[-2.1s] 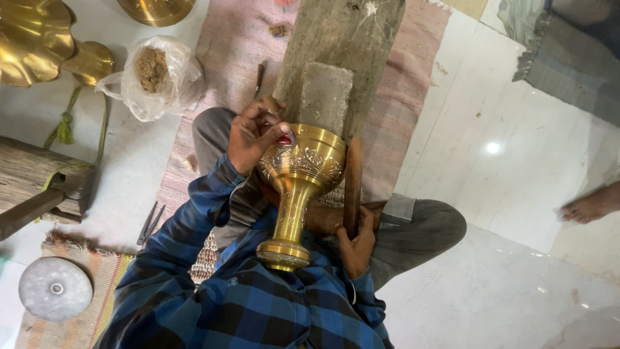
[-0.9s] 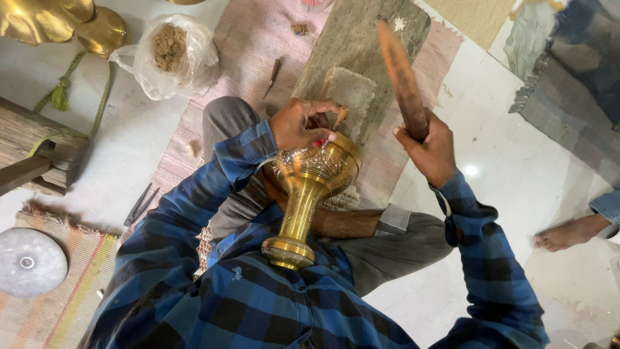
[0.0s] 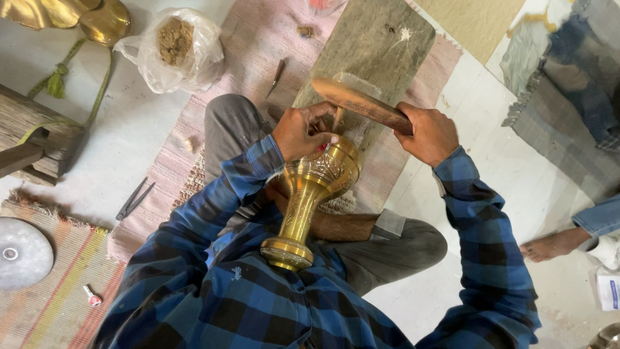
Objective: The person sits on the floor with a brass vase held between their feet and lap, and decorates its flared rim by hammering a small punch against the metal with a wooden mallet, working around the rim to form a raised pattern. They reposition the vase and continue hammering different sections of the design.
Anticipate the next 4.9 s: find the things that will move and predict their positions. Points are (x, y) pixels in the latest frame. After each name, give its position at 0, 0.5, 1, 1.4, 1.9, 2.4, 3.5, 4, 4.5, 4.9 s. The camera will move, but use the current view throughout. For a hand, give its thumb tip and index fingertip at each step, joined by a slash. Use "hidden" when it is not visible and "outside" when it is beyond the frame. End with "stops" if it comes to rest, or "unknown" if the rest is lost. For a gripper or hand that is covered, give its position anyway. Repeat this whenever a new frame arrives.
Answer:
wooden mallet stick: (364, 106) (358, 103) (358, 105) (368, 80) (364, 78) (344, 111) (334, 113) (327, 120) (327, 121) (332, 133)
small metal punch: (337, 121) (338, 123) (336, 124) (332, 123) (329, 126) (326, 131) (320, 139) (317, 144) (316, 147) hidden
left hand: (335, 139)/(335, 110) (338, 140)/(340, 115) (338, 139)/(338, 111) (331, 140)/(330, 116) (331, 142)/(327, 120) (330, 145)/(324, 122) (326, 152)/(318, 133) (323, 154)/(316, 133) (322, 157)/(313, 139) (321, 158)/(315, 144)
right hand: (393, 133)/(396, 119) (392, 126)/(392, 112) (394, 131)/(393, 114) (382, 119)/(387, 109) (382, 115)/(389, 95) (395, 129)/(385, 111) (394, 129)/(386, 110) (387, 133)/(381, 114) (388, 131)/(380, 113) (391, 127)/(384, 123)

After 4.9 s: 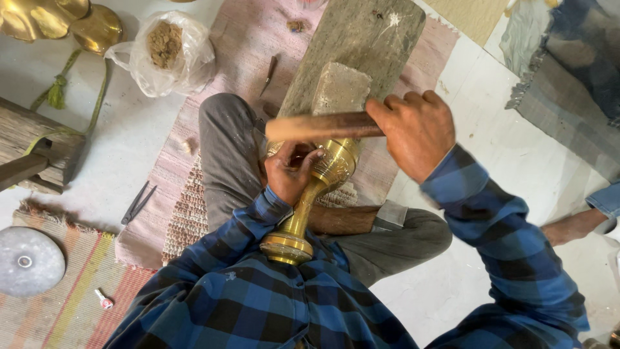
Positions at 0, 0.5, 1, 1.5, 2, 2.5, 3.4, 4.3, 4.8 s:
wooden mallet stick: (327, 126) (323, 129) (321, 135) (321, 137) (328, 145) (329, 145) (334, 153) (354, 151) (337, 164)
left hand: (318, 152)/(311, 139) (316, 153)/(310, 142) (316, 157)/(314, 144) (320, 159)/(316, 149) (318, 162)/(316, 152) (320, 162)/(319, 150) (321, 167)/(319, 160) (326, 172)/(325, 158) (322, 173)/(321, 162)
right hand: (387, 116)/(379, 112) (385, 118)/(374, 111) (383, 127)/(373, 118) (386, 135)/(377, 126) (393, 139)/(384, 132) (396, 139)/(385, 135) (388, 156)/(382, 142) (398, 159)/(397, 145) (396, 162)/(392, 158)

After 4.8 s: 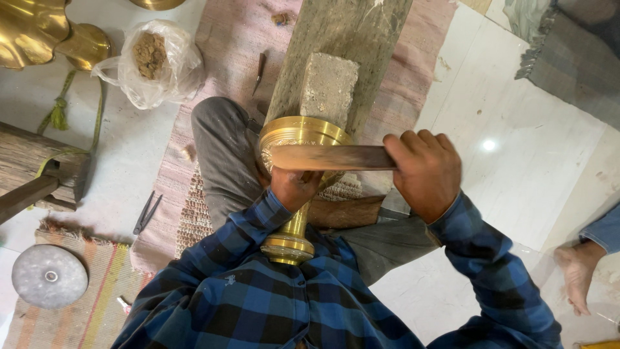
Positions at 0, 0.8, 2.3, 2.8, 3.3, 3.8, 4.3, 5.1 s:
wooden mallet stick: (335, 157) (344, 148) (343, 90) (346, 84) (352, 86) (356, 91) (358, 97) (371, 113)
small metal punch: hidden hidden (315, 125) (319, 121) (321, 121) (324, 123) (324, 123) (330, 127)
left hand: (323, 167)/(320, 156) (328, 164)/(325, 149) (325, 135)/(315, 116) (327, 135)/(319, 113) (328, 134)/(319, 113) (329, 136)/(322, 116) (330, 136)/(323, 119) (333, 138)/(330, 115)
right hand: (397, 150)/(392, 146) (407, 154)/(399, 146) (400, 129)/(381, 82) (398, 126)/(382, 80) (406, 123)/(387, 81) (411, 127)/(393, 87) (416, 126)/(396, 91) (430, 141)/(403, 107)

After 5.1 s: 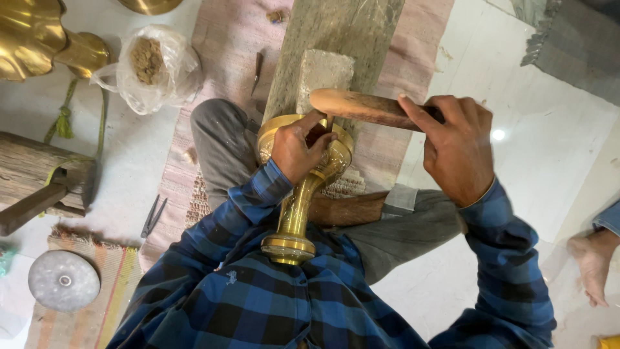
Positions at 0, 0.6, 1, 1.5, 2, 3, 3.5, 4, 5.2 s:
wooden mallet stick: (370, 109) (380, 94) (391, 95) (375, 110) (379, 115) (388, 122) (389, 127) (387, 133) (441, 130)
small metal punch: (329, 124) (333, 128) (331, 128) (334, 128) (334, 129) (338, 132) (340, 133) (341, 138) (345, 143)
left hand: (333, 135)/(329, 112) (335, 143)/(332, 118) (333, 141)/(329, 117) (334, 141)/(331, 120) (336, 143)/(333, 119) (338, 146)/(337, 121) (338, 148)/(342, 124) (339, 150)/(343, 133) (338, 158)/(345, 137)
right hand: (432, 134)/(402, 100) (416, 133)/(416, 90) (422, 138)/(426, 94) (429, 133)/(411, 105) (432, 138)/(415, 110) (435, 142)/(423, 116) (430, 151)/(421, 123) (428, 162)/(420, 134) (417, 165)/(431, 144)

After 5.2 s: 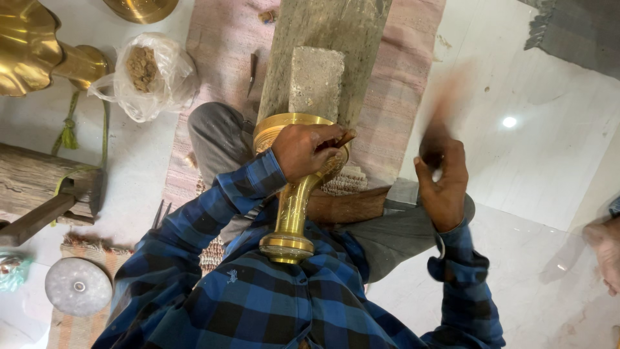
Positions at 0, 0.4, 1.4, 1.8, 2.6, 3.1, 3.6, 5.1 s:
engraved brass vase: (295, 185) (296, 184) (296, 183) (295, 183) (299, 177) (305, 172) (300, 171) (304, 180)
wooden mallet stick: (441, 121) (416, 136) (393, 157) (433, 164) (361, 185) (353, 165) (371, 142) (371, 185)
small metal punch: (344, 140) (346, 142) (348, 151) (348, 148) (243, 107) (271, 89) (239, 102) (352, 160)
left hand: (338, 155)/(344, 133) (339, 155)/(348, 135) (334, 158)/(353, 143) (339, 159)/(353, 139) (253, 104)/(243, 93) (279, 77)/(270, 68) (245, 85)/(236, 80) (335, 163)/(359, 157)
right hand: (418, 159)/(431, 135) (418, 167)/(431, 135) (418, 189)/(419, 160) (420, 192)/(446, 167) (347, 170)/(345, 168) (343, 147)/(333, 144) (349, 130)/(355, 122) (362, 215)/(381, 190)

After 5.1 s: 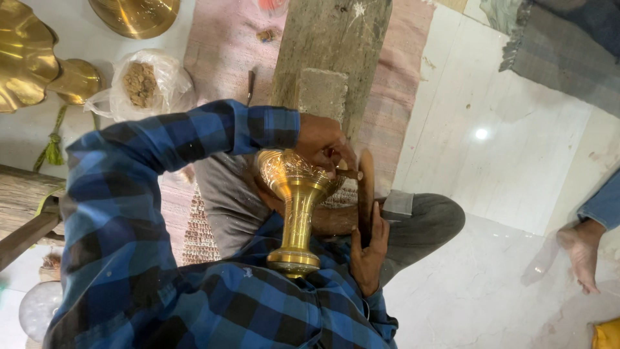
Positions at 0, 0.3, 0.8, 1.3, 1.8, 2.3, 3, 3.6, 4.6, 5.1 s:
wooden mallet stick: (365, 197) (364, 207) (389, 223) (363, 213) (367, 208) (386, 215) (402, 221) (380, 214) (382, 210) (369, 191)
small metal punch: (348, 174) (345, 179) (346, 184) (348, 180) (344, 173) (346, 175) (345, 176) (346, 178) (347, 175) (337, 150)
left hand: (331, 176)/(355, 170) (329, 179)/(352, 179) (327, 188)/(349, 186) (334, 182)/(352, 182) (330, 178)/(349, 173) (330, 181)/(349, 175) (330, 180)/(353, 175) (332, 180)/(349, 179) (333, 173)/(353, 175) (325, 156)/(346, 144)
right hand: (357, 227)/(375, 202) (361, 240)/(375, 209) (374, 237)/(413, 236) (356, 240)/(378, 219) (363, 236)/(381, 212) (377, 238)/(404, 219) (382, 239)/(413, 225) (381, 240)/(406, 224) (375, 244)/(395, 220) (380, 225)/(391, 195)

